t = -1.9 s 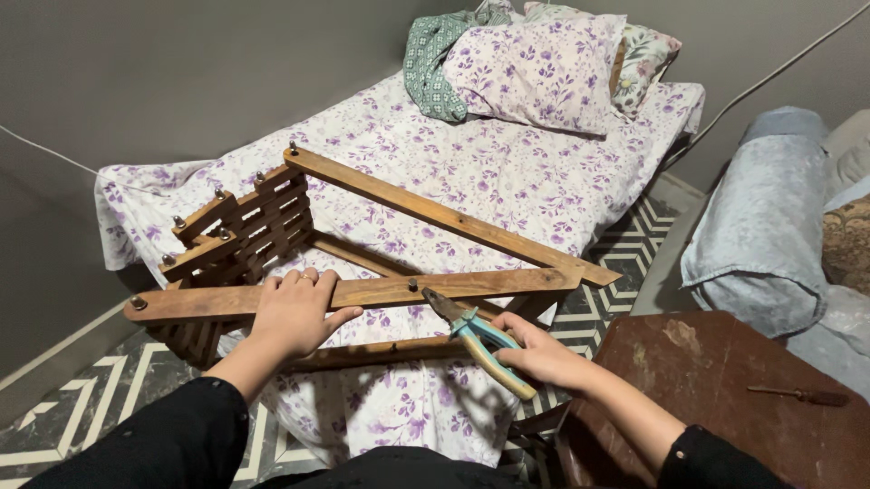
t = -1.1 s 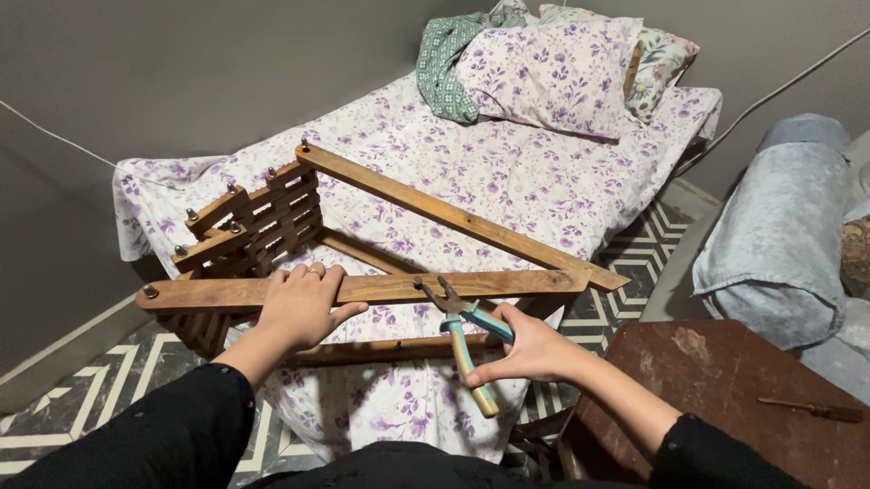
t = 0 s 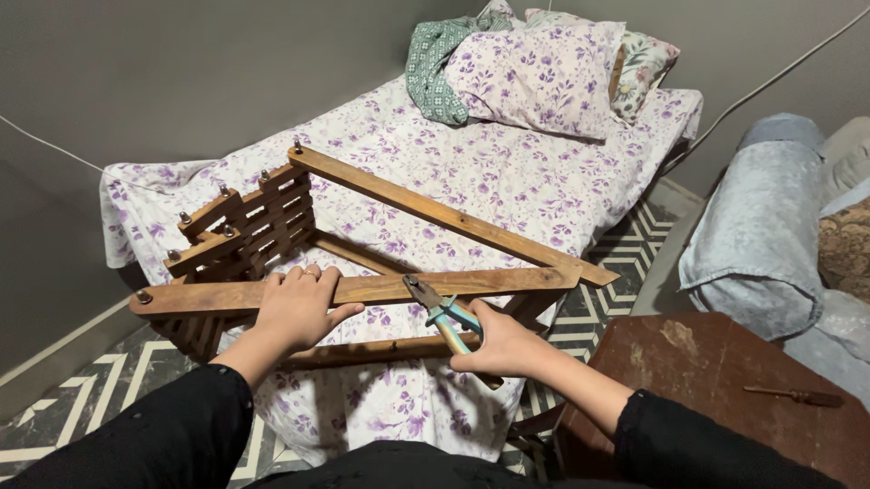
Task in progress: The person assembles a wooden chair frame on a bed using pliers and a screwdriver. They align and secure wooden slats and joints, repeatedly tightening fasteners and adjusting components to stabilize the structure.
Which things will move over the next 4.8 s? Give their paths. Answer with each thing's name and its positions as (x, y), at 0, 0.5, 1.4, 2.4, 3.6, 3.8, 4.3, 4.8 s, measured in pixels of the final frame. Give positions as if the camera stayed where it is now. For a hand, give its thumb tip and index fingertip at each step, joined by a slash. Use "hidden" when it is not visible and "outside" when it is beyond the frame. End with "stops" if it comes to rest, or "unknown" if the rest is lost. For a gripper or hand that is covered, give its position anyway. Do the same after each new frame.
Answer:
blue and cream handled pliers: (450, 319) (429, 334) (435, 335) (444, 340) (459, 336) (431, 356) (460, 337) (419, 352)
left hand: (361, 308)/(330, 278) (361, 311)/(330, 281) (361, 312)/(331, 282) (365, 318)/(333, 291) (364, 325)/(331, 298) (361, 327)/(330, 298) (363, 326)/(333, 298) (362, 322)/(334, 291)
right hand: (456, 364)/(469, 315) (422, 380)/(444, 353) (426, 381)/(444, 362) (438, 383)/(460, 366) (467, 381)/(471, 350) (409, 398)/(438, 387) (464, 385)/(468, 356) (390, 390)/(412, 385)

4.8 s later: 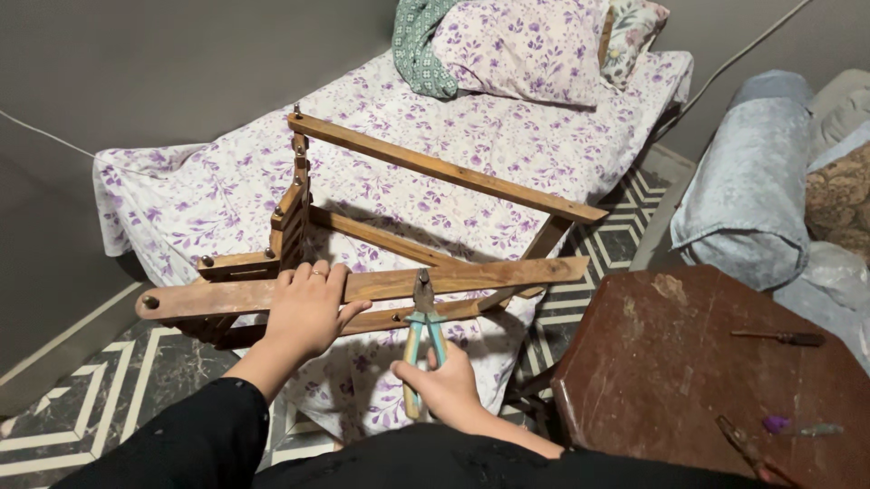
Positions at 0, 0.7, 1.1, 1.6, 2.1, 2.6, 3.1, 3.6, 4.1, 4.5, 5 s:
blue and cream handled pliers: (424, 331) (439, 332) (455, 321) (421, 329) (459, 315) (420, 330) (457, 318) (436, 334) (458, 320) (442, 332) (446, 333)
right hand: (397, 369)/(419, 363) (420, 373)/(438, 357) (454, 366)/(462, 340) (391, 359)/(409, 362) (464, 357)/(470, 338) (393, 362)/(405, 365) (460, 362)/(475, 346) (415, 377)/(439, 366) (462, 364)/(466, 343) (431, 378)/(445, 365) (432, 377)/(445, 355)

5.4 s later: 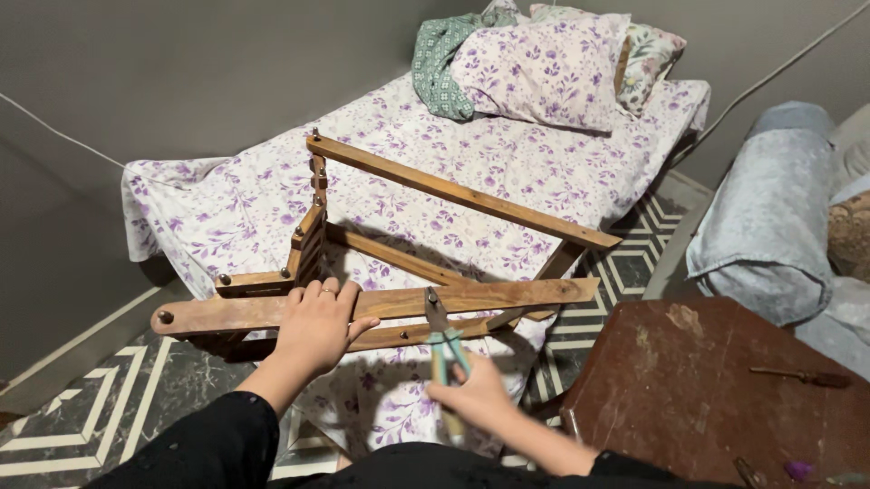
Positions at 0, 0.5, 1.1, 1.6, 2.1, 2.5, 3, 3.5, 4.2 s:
blue and cream handled pliers: (444, 349) (455, 349) (474, 334) (430, 352) (466, 332) (434, 351) (466, 329) (427, 346) (486, 393)
right hand: (428, 390)/(446, 380) (443, 395)/(462, 379) (480, 377)/(488, 358) (405, 390)/(422, 392) (477, 379)/(494, 356) (412, 390)/(430, 388) (477, 374)/(488, 351) (399, 382)/(426, 388) (512, 396)/(509, 410)

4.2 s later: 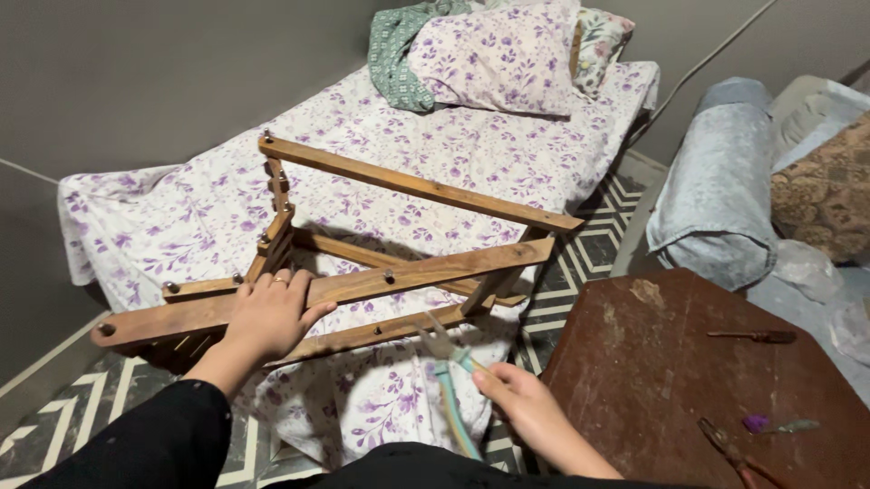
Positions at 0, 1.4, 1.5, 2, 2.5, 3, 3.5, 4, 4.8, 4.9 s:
wooden folding chair frame: (329, 264) (345, 269) (347, 271) (346, 268) (347, 275) (344, 261) (341, 268) (339, 270) (331, 272) (331, 272)
blue and cream handled pliers: (455, 374) (654, 425) stops
small green-handled screwdriver: (791, 428) (791, 428) (791, 428) (791, 428) (791, 428) (791, 428) (788, 430) (566, 265) (534, 254) (534, 253)
left hand: (332, 304)/(306, 278) (323, 314)/(291, 290) (323, 312)/(291, 291) (322, 310)/(292, 288) (317, 330)/(290, 293) (312, 322)/(288, 280) (329, 325)/(302, 285) (347, 326)/(322, 286) (349, 329)/(313, 311) (348, 329)/(314, 310)
right hand: (480, 373)/(479, 388) (851, 352)/(832, 341) (839, 361)/(821, 350) (823, 400)/(809, 386) (846, 420)/(832, 402) (840, 458)/(834, 413) (811, 443)/(815, 427) (576, 269)/(578, 266) (549, 255)/(536, 245) (544, 254)/(535, 244)

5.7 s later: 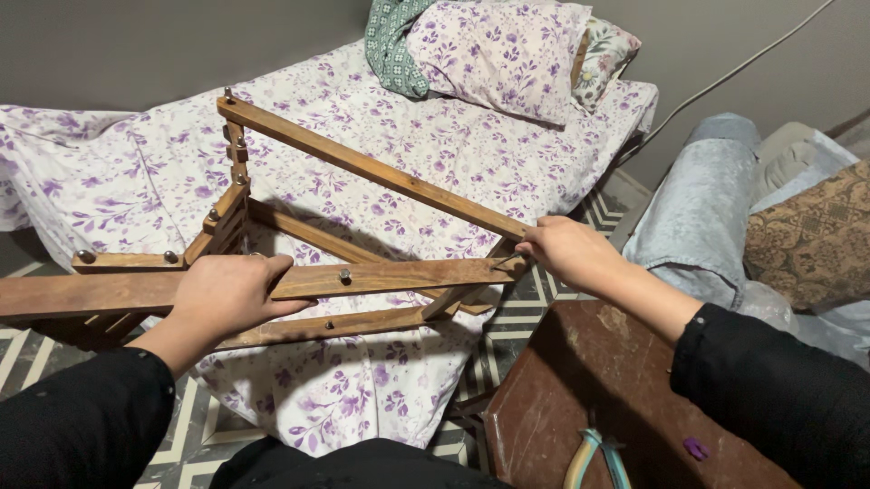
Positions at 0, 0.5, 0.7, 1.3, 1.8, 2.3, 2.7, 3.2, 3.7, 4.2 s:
small green-handled screwdriver: (517, 255) (517, 257) (513, 264) (508, 273) (510, 272) (510, 269) (507, 280) (518, 275) (514, 272) (512, 279)
right hand: (519, 250)/(532, 247) (518, 260)/(533, 256) (519, 260)/(526, 259) (516, 273)/(525, 269) (520, 277)/(529, 269) (525, 270)/(527, 266) (518, 285)/(524, 281) (521, 274)/(527, 287) (519, 271)/(523, 278) (523, 283)/(518, 278)

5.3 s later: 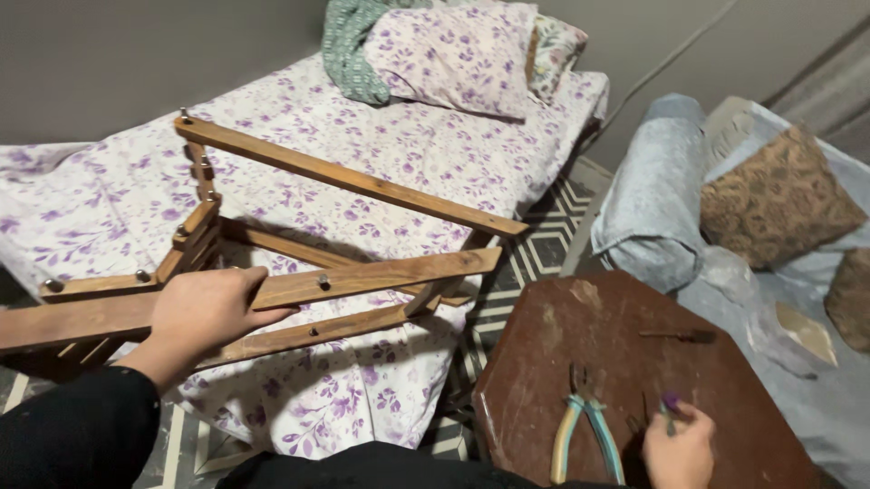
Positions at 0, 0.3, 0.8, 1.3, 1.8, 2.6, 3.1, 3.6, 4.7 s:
wooden folding chair frame: (275, 259) (292, 256) (289, 253) (291, 251) (279, 256) (283, 241) stops
small green-handled screwdriver: (667, 420) (659, 432) (626, 429) (630, 380) (544, 285) (484, 252) (482, 244) (480, 239) (477, 233)
left hand: (290, 315)/(251, 293) (293, 311)/(257, 290) (295, 309)/(262, 276) (346, 290)/(309, 216) (429, 271)/(396, 257) (434, 276)/(403, 262) stops
right hand: (658, 417)/(684, 413) (658, 448)/(658, 440) (620, 448)/(629, 439) (628, 396)/(621, 388) (546, 284)/(537, 285) (475, 255)/(489, 242) (476, 247)/(491, 232) (475, 244)/(487, 226) (465, 233)/(468, 229)

